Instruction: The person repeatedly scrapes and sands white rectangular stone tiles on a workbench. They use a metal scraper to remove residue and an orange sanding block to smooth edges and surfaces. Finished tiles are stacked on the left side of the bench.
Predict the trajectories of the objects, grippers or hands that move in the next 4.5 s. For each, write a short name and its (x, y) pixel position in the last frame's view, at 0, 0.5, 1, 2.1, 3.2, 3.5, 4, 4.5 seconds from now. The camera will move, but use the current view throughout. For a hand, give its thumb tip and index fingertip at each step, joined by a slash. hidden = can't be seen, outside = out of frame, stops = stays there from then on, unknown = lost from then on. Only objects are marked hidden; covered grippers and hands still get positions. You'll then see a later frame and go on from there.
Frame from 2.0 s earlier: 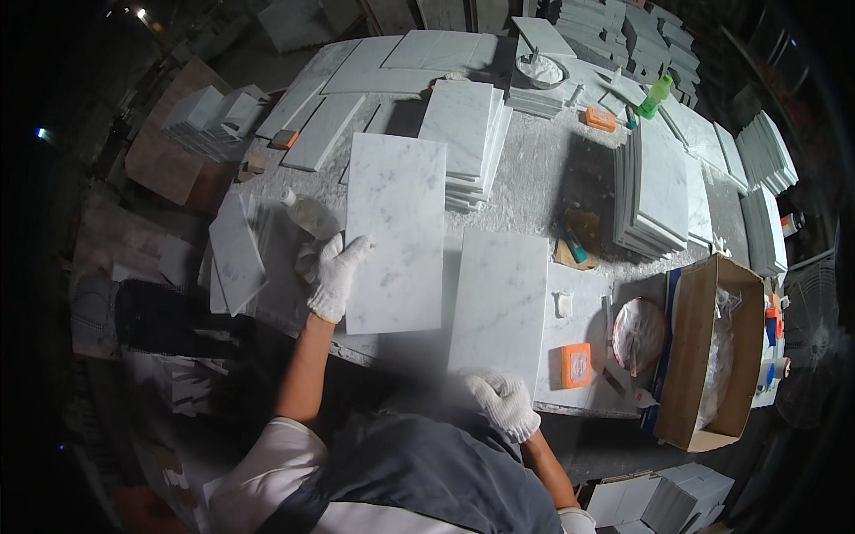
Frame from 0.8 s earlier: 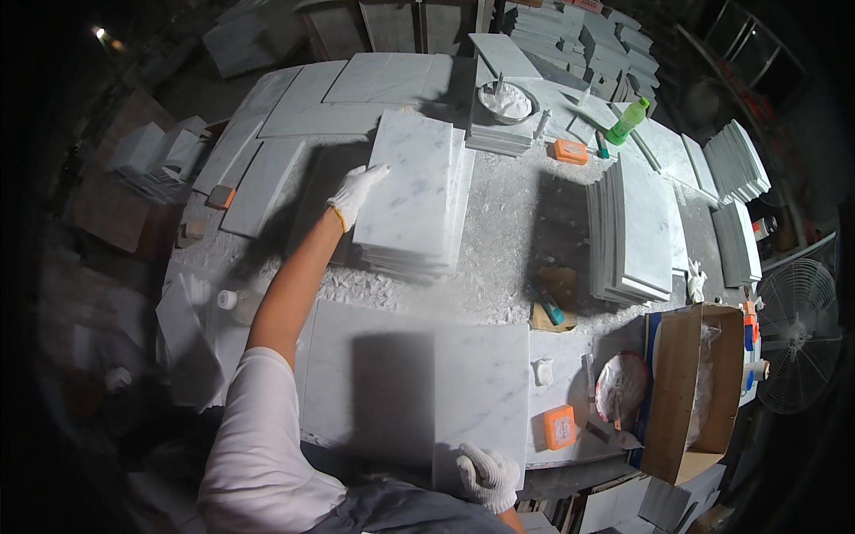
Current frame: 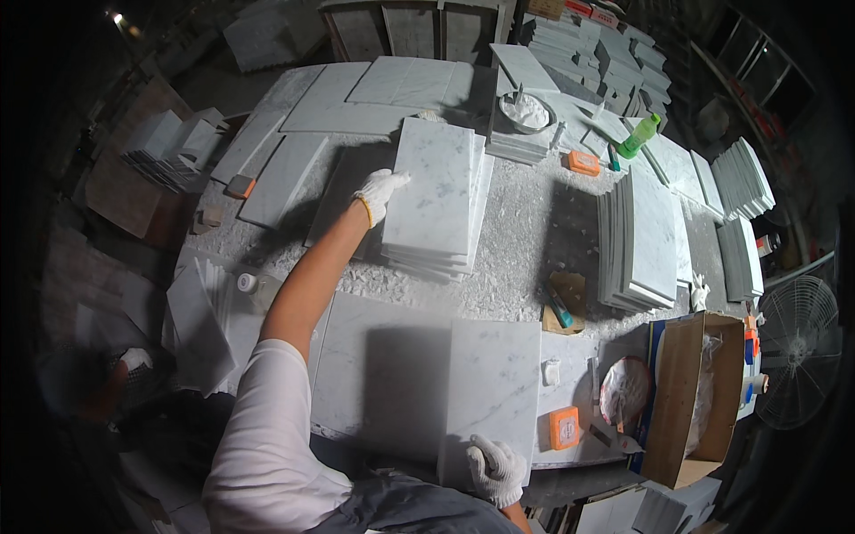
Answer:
white marble tile with grey mottling: (432, 184) (355, 154) (362, 173) (361, 180) (349, 196) stops
left hand: (409, 173)/(394, 173) (331, 143)/(335, 147) (336, 162)/(340, 164) (335, 167)/(339, 169) (331, 186)/(325, 189) (318, 144)/(309, 148) (515, 352)/(531, 308) (474, 454)/(492, 418)
right hand: (468, 450)/(472, 440) (468, 453)/(470, 441) (471, 452)/(478, 441) (472, 453)/(480, 442) (470, 456)/(478, 446) (471, 452)/(477, 441) (476, 461)/(478, 449) (572, 462)/(568, 450)

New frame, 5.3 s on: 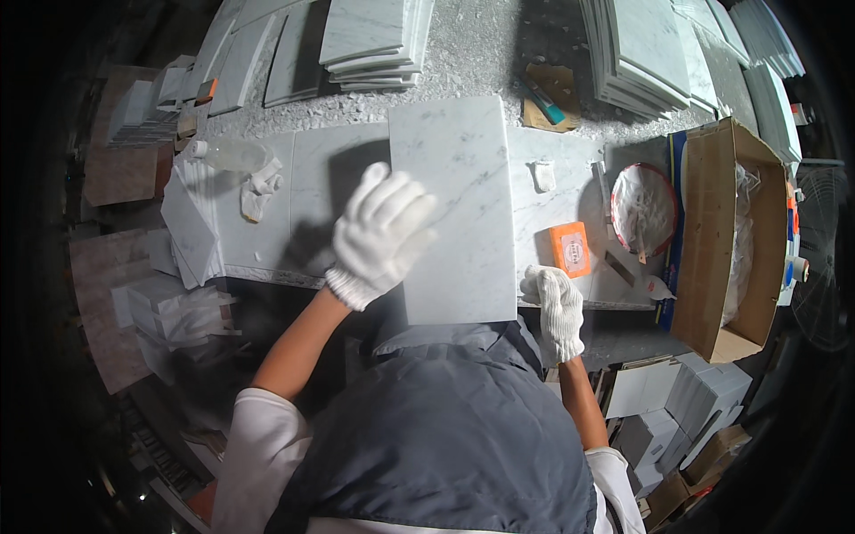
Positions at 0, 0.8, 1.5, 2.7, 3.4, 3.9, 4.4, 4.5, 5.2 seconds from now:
small translucent squeeze bottle: (656, 287) (656, 287) (656, 287) (475, 265) (406, 208) (410, 210) (408, 210) (408, 210) (396, 201)
flat metal scraper blade: (640, 240) (640, 240) (640, 240) (640, 240) (641, 241) (639, 241) (628, 225) (628, 222) (563, 214)
left hand: (429, 233)/(431, 200) (456, 281)/(457, 248) (533, 319)/(552, 302) (495, 285)/(496, 249) (428, 211)/(414, 182) (432, 214)/(419, 187) (430, 213)/(420, 190) (430, 214)/(421, 191) (427, 204)/(405, 176)
right hand: (545, 273)/(532, 272) (535, 282)/(537, 269) (633, 304)/(647, 313) (490, 317)/(502, 276) (634, 257)/(654, 247) (643, 250)/(649, 243) (634, 237)/(637, 231) (634, 238)/(637, 233) (583, 236)/(582, 226)

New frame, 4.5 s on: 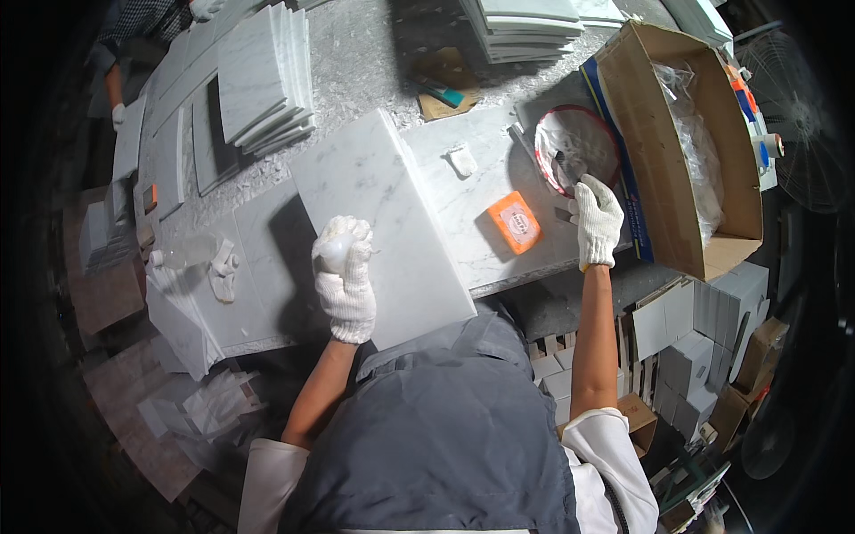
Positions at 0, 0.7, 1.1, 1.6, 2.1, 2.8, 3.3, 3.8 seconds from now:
small translucent squeeze bottle: (335, 250) (321, 246) (327, 251) (330, 253) (330, 253) (337, 238) (347, 202) (355, 194)
flat metal scraper blade: (568, 171) (489, 192) (444, 177) (444, 165) (424, 165) (440, 138) (461, 173) (469, 172)
left hand: (359, 244)/(345, 227) (351, 237)/(326, 219) (363, 242)/(341, 225) (366, 248)/(347, 231) (365, 247)/(346, 230) (367, 237)/(343, 215) (364, 210)/(350, 174) (362, 209)/(351, 171)
right hand: (580, 185)/(583, 178) (517, 206)/(516, 196) (469, 194)/(473, 181) (466, 185)/(474, 166) (449, 169)/(454, 165) (462, 148)/(465, 142) (478, 189)/(480, 177) (488, 189)/(489, 179)

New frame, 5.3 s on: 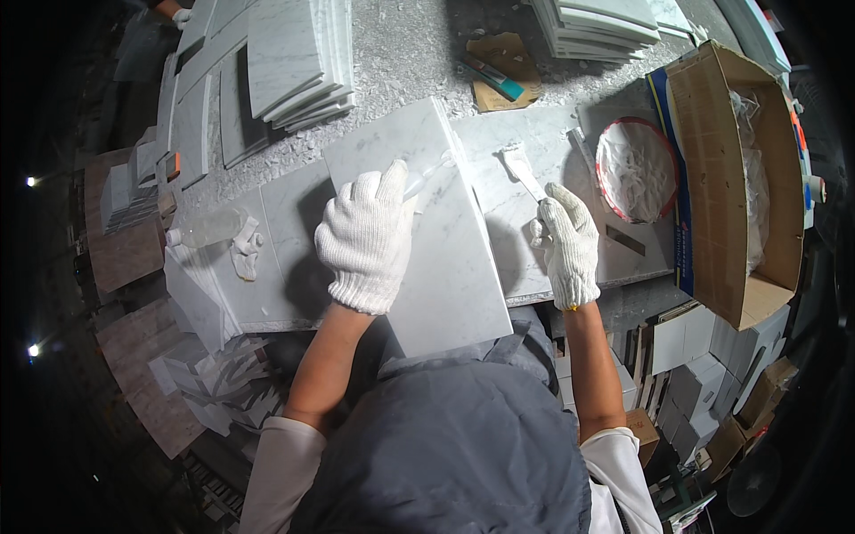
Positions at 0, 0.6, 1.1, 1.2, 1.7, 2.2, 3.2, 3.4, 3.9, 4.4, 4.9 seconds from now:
small translucent squeeze bottle: (402, 188) (357, 214) (326, 217) (327, 216) (329, 219) (360, 221) (366, 217) (365, 217) (366, 218) (366, 218) (353, 214)
flat metal scraper blade: (525, 176) (608, 188) (622, 200) (618, 198) (621, 198) (483, 165) (485, 180) (470, 178) (430, 169) (419, 155) (443, 184)
left hand: (403, 203)/(397, 165) (375, 210)/(352, 184) (347, 218)/(321, 199) (348, 218)/(322, 199) (348, 221)/(323, 200) (375, 221)/(346, 205) (383, 219)/(350, 202) (384, 217)/(354, 203) (384, 219)/(352, 203) (382, 220)/(348, 205) (373, 217)/(340, 197)
right hand: (546, 200)/(546, 186) (618, 209)/(622, 196) (630, 215)/(637, 205) (629, 213)/(634, 204) (631, 215)/(635, 208) (509, 180)/(511, 165) (497, 207)/(493, 186) (481, 201)/(479, 166) (443, 188)/(439, 160) (433, 177)/(426, 153) (470, 215)/(447, 180)

